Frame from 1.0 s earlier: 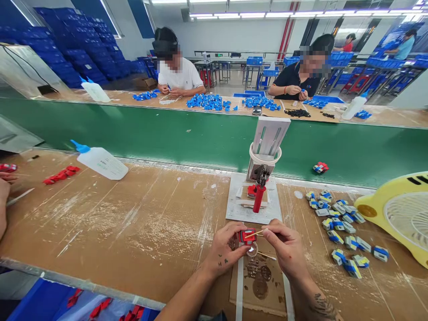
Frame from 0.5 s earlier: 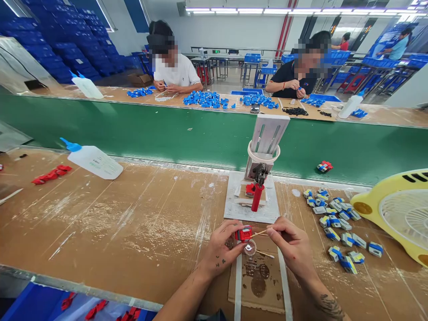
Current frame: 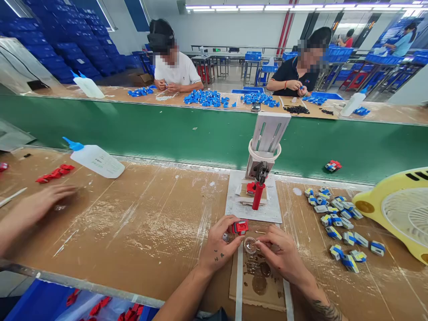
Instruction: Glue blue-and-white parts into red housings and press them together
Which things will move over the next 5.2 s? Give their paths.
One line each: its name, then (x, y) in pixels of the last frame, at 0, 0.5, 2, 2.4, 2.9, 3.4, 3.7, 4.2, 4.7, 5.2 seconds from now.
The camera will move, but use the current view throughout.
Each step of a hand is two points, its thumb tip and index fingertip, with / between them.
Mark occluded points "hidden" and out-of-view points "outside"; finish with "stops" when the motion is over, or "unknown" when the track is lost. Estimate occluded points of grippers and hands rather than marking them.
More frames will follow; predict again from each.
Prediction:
red plastic housing: (239, 228) (245, 233) (237, 224) (245, 232) (266, 243) (265, 248) (266, 248) (260, 227) (247, 186) (252, 186)
thin wooden glue stick: (256, 243) (254, 227) (264, 231) stops
blue-and-white plastic part: hidden hidden (318, 218) (308, 234) (295, 250) (277, 248) (272, 240) hidden hidden hidden
red-handled press lever: (257, 196) (257, 196) (257, 196) (257, 196) (257, 196) (257, 196) (257, 196) (257, 196) (278, 187) (269, 210)
left hand: (239, 234)/(243, 223) (246, 240)/(246, 229) (239, 229)/(237, 219) (246, 241)/(243, 224) (269, 253)/(271, 235) (270, 258)/(273, 239) (275, 253)/(267, 229) (255, 237)/(255, 218) (244, 195)/(245, 187) (252, 193)/(255, 187)
right hand: (257, 238)/(256, 247) (259, 224)/(256, 228) (321, 224)/(308, 216) (316, 238)/(297, 221) (300, 260)/(286, 241) (279, 255)/(265, 244) (273, 246)/(264, 240) (263, 218)/(259, 225) (274, 176)/(277, 202) (257, 210)/(269, 218)

